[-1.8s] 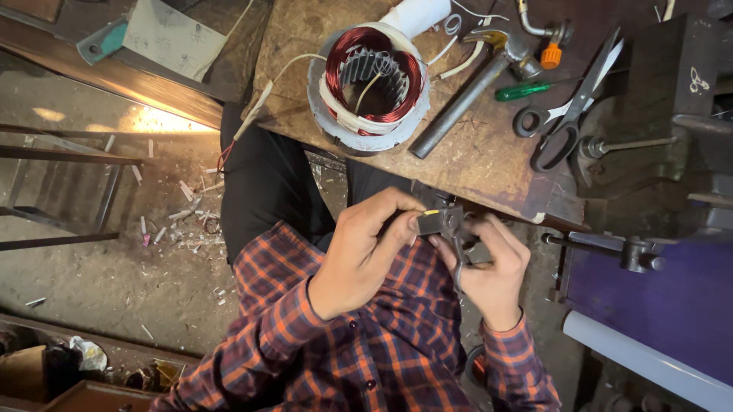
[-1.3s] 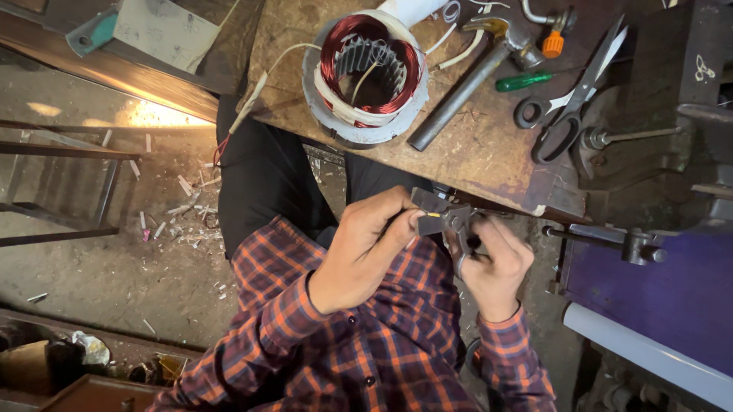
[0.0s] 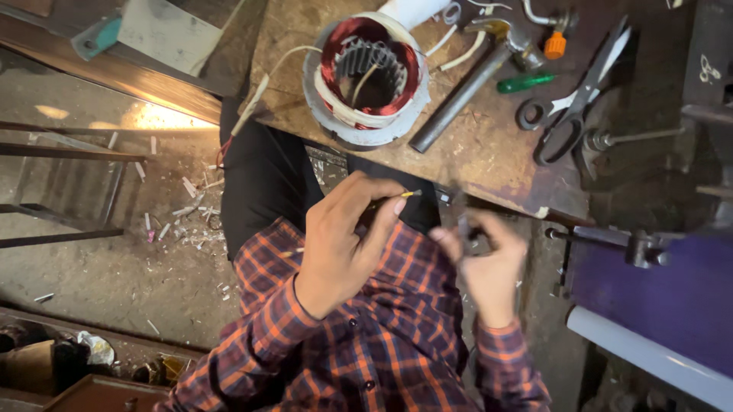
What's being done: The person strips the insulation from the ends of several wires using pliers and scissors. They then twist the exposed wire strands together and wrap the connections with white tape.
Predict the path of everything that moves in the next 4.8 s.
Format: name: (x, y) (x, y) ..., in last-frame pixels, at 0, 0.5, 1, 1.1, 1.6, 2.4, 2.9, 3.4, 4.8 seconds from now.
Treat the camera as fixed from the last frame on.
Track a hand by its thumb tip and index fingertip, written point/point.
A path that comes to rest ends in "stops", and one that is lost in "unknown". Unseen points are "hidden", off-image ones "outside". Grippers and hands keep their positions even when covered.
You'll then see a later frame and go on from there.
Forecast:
large steel scissors: (460, 217) (523, 129) stops
yellow wire with cream sleeve: (355, 220) (356, 220) (347, 223) (347, 236) (310, 220) (351, 233) (349, 224) (351, 233) (345, 240)
left hand: (400, 201)/(397, 192) (397, 226)/(392, 216) (380, 265)/(402, 238) (381, 282)/(403, 255) (345, 226)/(344, 214) (396, 260)/(397, 243) (388, 275)/(406, 254) (387, 273)/(405, 248) (384, 273)/(407, 246)
right hand: (435, 229)/(456, 219) (424, 229)/(445, 204) (422, 243)/(427, 257) (423, 259)/(432, 273) (545, 223)/(548, 216) (420, 248)/(432, 236) (427, 244)/(420, 268) (428, 240)/(428, 272) (418, 268)/(419, 262)

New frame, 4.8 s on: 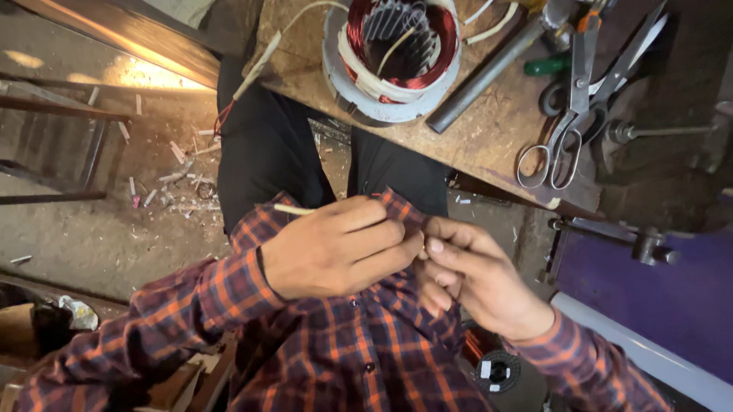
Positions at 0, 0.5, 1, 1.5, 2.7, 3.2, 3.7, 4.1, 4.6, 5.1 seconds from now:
yellow wire with cream sleeve: (349, 222) (356, 229) (299, 220) (320, 212) (256, 97) (322, 182) (324, 175) (316, 171) (325, 174) (359, 165)
thin curled wire with white sleeve: hidden hidden hidden hidden (451, 115) (446, 140) (467, 134) (434, 152) (424, 157) (442, 150)
left hand: (390, 258)/(417, 232) (407, 246)/(407, 232) (328, 231)/(343, 205) (368, 206)/(369, 192) (282, 68)/(282, 72) (280, 110)/(295, 116) (274, 100)/(298, 101) (273, 102)/(293, 103) (322, 128)/(329, 125) (399, 156)/(400, 139)
right hand: (423, 254)/(424, 249) (419, 241)/(436, 233) (473, 257)/(474, 275) (471, 189)/(483, 177) (444, 150)/(458, 129) (455, 141)/(463, 131) (486, 150)/(467, 155) (439, 173)/(447, 176) (424, 188)/(428, 203) (459, 173)/(469, 169)

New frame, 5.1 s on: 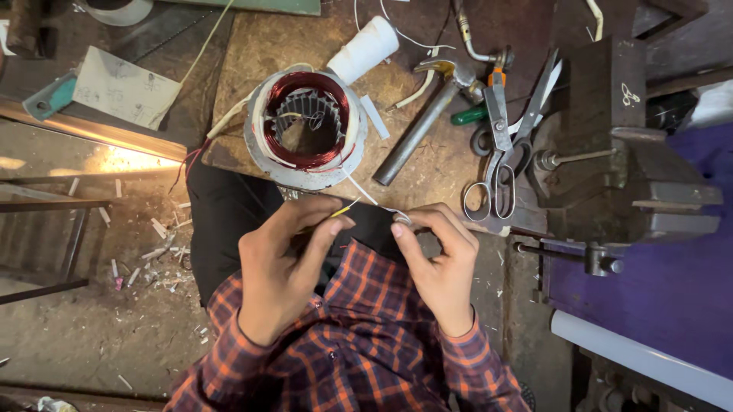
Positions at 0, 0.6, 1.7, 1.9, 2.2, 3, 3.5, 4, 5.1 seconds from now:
yellow wire with cream sleeve: (300, 235) (308, 221) (286, 222) (283, 213) (289, 205) (292, 187) (300, 188) (312, 178) (295, 192)
thin curled wire with white sleeve: (379, 206) (381, 209) (387, 215) (391, 216) (395, 214) (413, 196) (406, 199) (411, 207) (408, 209)
left hand: (335, 221)/(334, 206) (352, 206)/(343, 195) (366, 221)/(365, 199) (363, 221)/(368, 198) (371, 219)/(374, 201) (376, 224)/(389, 213) (386, 220)/(388, 199) (379, 220)/(385, 202) (383, 228)/(386, 206)
right hand: (397, 224)/(406, 219) (411, 223)/(420, 214) (412, 228)/(418, 221) (415, 228)/(422, 221) (429, 212)/(429, 209) (425, 186)/(427, 182) (410, 190)/(412, 198) (419, 208)/(420, 214) (410, 208)/(443, 201)

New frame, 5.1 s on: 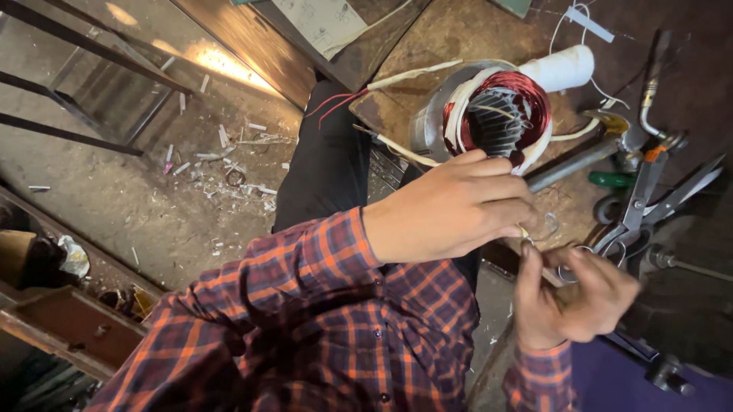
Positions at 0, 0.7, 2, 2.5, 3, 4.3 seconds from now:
thin curled wire with white sleeve: (531, 238) (500, 249) (501, 246) (508, 247) (520, 242) (521, 234)
right hand: (532, 238)/(578, 248) (514, 245)/(511, 240) (536, 239)/(511, 255) (510, 237)/(534, 244) (533, 242)/(521, 251) (531, 238)/(536, 240)

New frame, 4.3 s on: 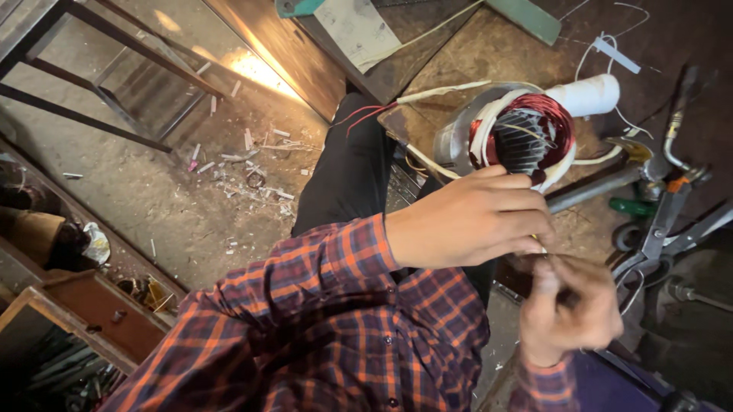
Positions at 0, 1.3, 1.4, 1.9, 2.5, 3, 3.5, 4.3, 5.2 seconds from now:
large steel scissors: (651, 250) (651, 250) (668, 255) (619, 240) (639, 235) stops
yellow wire with cream sleeve: (464, 181) (493, 182) (493, 181) (488, 209) (466, 220) (476, 223) (459, 219) (452, 214) (458, 202)
thin curled wire with white sleeve: (545, 254) (557, 260) (563, 259) (566, 262) (546, 261) (553, 270) (536, 263) hidden (532, 251)
left hand: (535, 259)/(540, 240) (539, 250)/(553, 235) (547, 251)/(562, 233) (538, 246)/(566, 238) (538, 249)/(545, 234) (546, 262)/(563, 245) (523, 256)/(553, 246) (529, 252)/(537, 243) (530, 240)/(548, 231)
right hand: (556, 259)/(561, 261) (601, 266)/(612, 263) (621, 277)/(657, 280) (566, 257)/(594, 260) (547, 253)/(583, 251) (544, 272)/(572, 272) (522, 273)/(531, 286) (535, 292)/(532, 289) (511, 278)/(512, 272)

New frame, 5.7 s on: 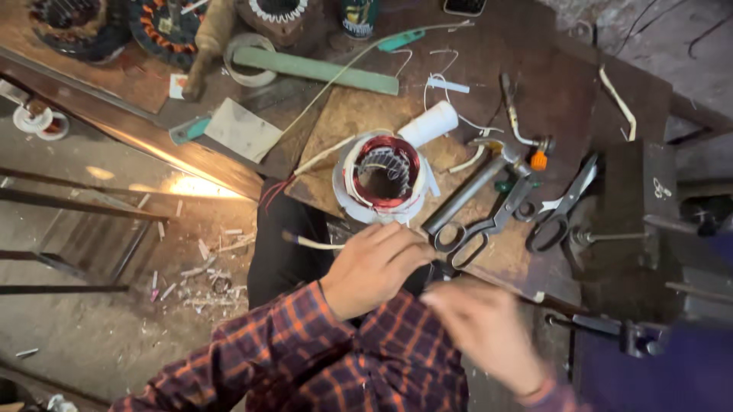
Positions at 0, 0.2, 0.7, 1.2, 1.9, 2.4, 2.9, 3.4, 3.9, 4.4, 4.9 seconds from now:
yellow wire with cream sleeve: (355, 247) (357, 239) (362, 247) (366, 259) (367, 249) (360, 244) (358, 237) (361, 228) (362, 244) (364, 240) (365, 248)
thin curled wire with white sleeve: (430, 269) (429, 271) hidden hidden hidden (450, 254) (441, 257) (431, 260) hidden hidden hidden
right hand: (436, 302)/(430, 292) (432, 301)/(427, 293) (430, 305)/(433, 299) (467, 290)/(470, 292) (472, 276)/(476, 288) (464, 260)/(462, 267) (458, 273)/(456, 268) (434, 287)/(447, 288) (435, 301)/(439, 299) (465, 283)/(457, 283) (475, 262)/(475, 283)

